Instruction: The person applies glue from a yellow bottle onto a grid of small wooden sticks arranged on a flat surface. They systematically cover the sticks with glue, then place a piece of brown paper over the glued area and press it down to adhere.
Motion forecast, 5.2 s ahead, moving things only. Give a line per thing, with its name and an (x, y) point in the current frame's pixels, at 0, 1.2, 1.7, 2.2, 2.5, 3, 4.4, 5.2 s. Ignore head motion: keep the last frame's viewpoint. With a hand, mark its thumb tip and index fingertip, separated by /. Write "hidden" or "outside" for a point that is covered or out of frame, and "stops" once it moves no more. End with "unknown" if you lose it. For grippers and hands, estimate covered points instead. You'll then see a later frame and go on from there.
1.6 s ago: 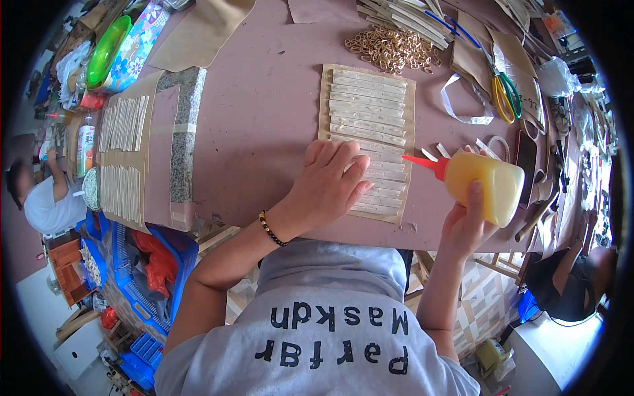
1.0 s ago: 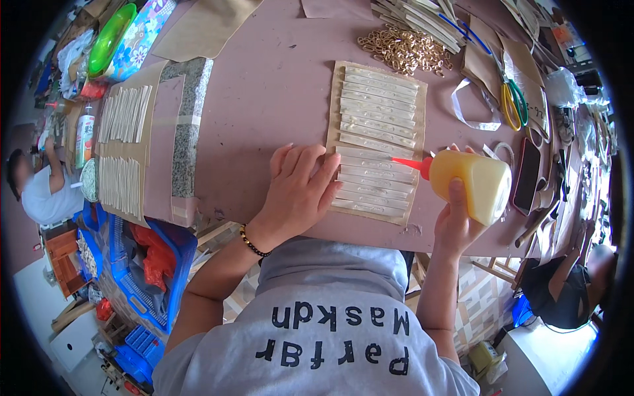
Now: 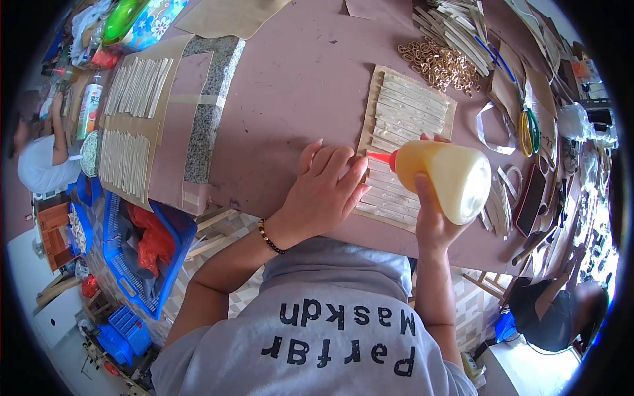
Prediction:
yellow glue bottle with red nozzle: (439, 176) (479, 198) (485, 203) (494, 217) (488, 211) (463, 198) (471, 202) (480, 209)
right hand: (416, 175)/(452, 145) (460, 190)/(491, 170) (469, 194)/(499, 178) (486, 211)/(510, 194) (476, 205)/(503, 188) (444, 193)/(474, 169) (446, 196)/(483, 171) (464, 203)/(497, 186)

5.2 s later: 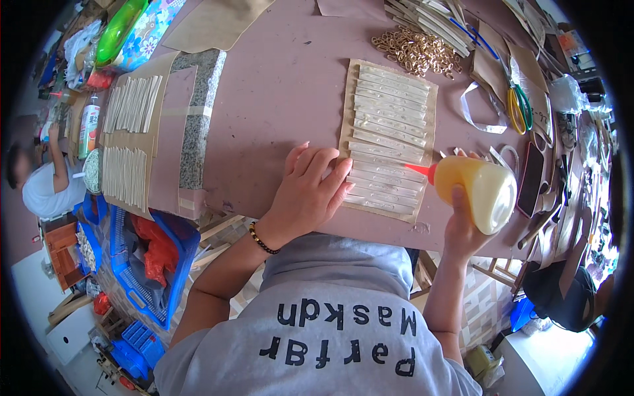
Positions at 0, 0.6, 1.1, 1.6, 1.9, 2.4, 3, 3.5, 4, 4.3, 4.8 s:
yellow glue bottle with red nozzle: (472, 190) (488, 206) (466, 194) (441, 185) (438, 183) (447, 190) (453, 192) (463, 200) (509, 230) (489, 222) (478, 213)
left hand: (346, 187)/(348, 162) (343, 194)/(352, 172) (346, 194)/(352, 172) (347, 194)/(352, 170) (347, 193)/(351, 171) (348, 194)/(352, 170) (348, 192)/(353, 170) (345, 192)/(350, 170) (343, 193)/(351, 170) (340, 200)/(347, 176) (341, 199)/(347, 177)
right hand: (454, 185)/(486, 164) (480, 200)/(503, 182) (451, 191)/(478, 167) (418, 183)/(452, 154) (412, 182)/(446, 150) (415, 186)/(452, 155) (433, 190)/(466, 162) (444, 197)/(476, 174) (499, 229)/(529, 205) (484, 222)/(507, 198) (471, 211)/(492, 188)

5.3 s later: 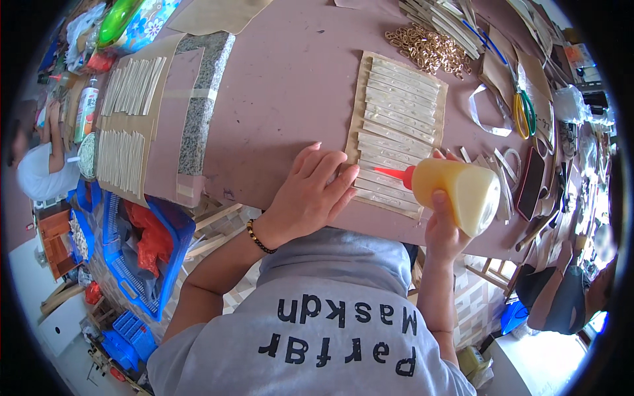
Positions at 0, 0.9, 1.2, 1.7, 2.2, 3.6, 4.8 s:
yellow glue bottle with red nozzle: (453, 192) (440, 189) (469, 206) (477, 211) (497, 225) (435, 195) (436, 202)
right hand: (434, 191)/(462, 161) (413, 191)/(449, 156) (443, 201)/(476, 172) (451, 206)/(485, 180) (483, 220)/(515, 198) (407, 196)/(444, 160) (410, 202)/(443, 166)

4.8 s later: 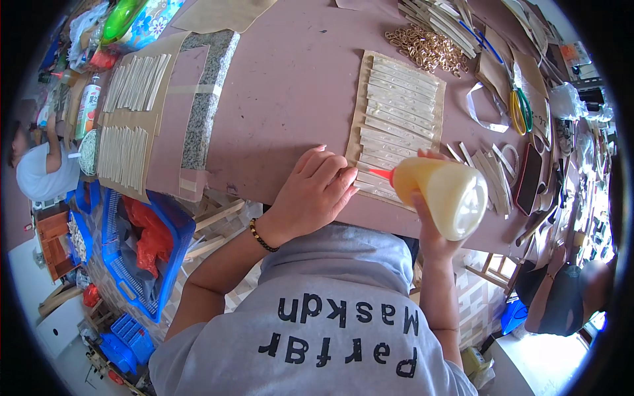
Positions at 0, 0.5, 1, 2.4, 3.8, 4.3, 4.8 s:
yellow glue bottle with red nozzle: (438, 193) (464, 208) (478, 218) (489, 227) (434, 205) (437, 209) (453, 215)
right hand: (413, 193)/(444, 158) (435, 204)/(471, 176) (455, 214)/(488, 188) (474, 228)/(504, 198) (405, 205)/(446, 171) (398, 207)/(443, 172) (424, 214)/(463, 181)

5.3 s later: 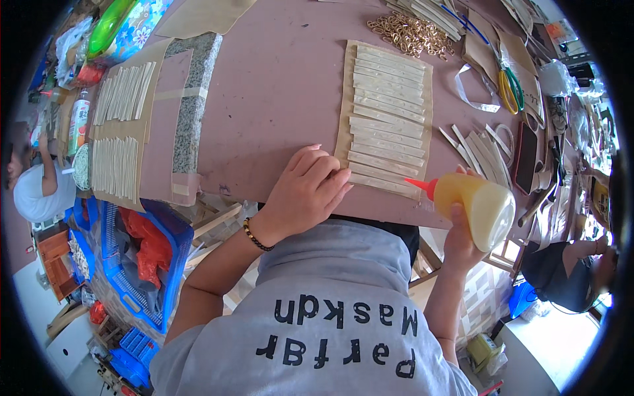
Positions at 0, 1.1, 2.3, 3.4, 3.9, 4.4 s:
yellow glue bottle with red nozzle: (472, 207) (486, 222) (424, 199) (430, 205) (449, 212) (463, 222)
right hand: (450, 203)/(477, 173) (477, 223)/(502, 196) (395, 203)/(432, 163) (404, 208)/(436, 167) (423, 211)/(457, 178) (443, 219)/(475, 190)

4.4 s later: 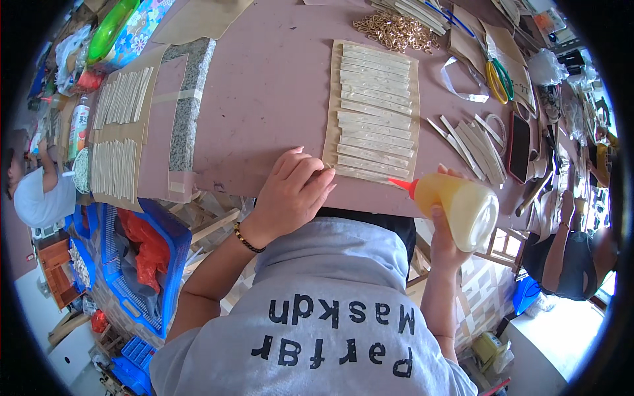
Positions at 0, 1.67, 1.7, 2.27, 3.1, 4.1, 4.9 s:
yellow glue bottle with red nozzle: (455, 207) (523, 221) (523, 220) (511, 212) (509, 219) stops
curved tan-brown sheet: (200, 17) (200, 17) (200, 17) (200, 17) outside outside outside
left hand: (327, 188)/(333, 172) (326, 185)/(332, 173) (326, 185)/(332, 173) (323, 183)/(326, 172) (255, 15)/outside outside outside
right hand: (435, 206)/(466, 176) (529, 229)/(528, 205) (530, 228)/(528, 204) (518, 218)/(518, 202) (484, 216)/(475, 203) (446, 175)/(440, 171) (439, 170)/(433, 164)

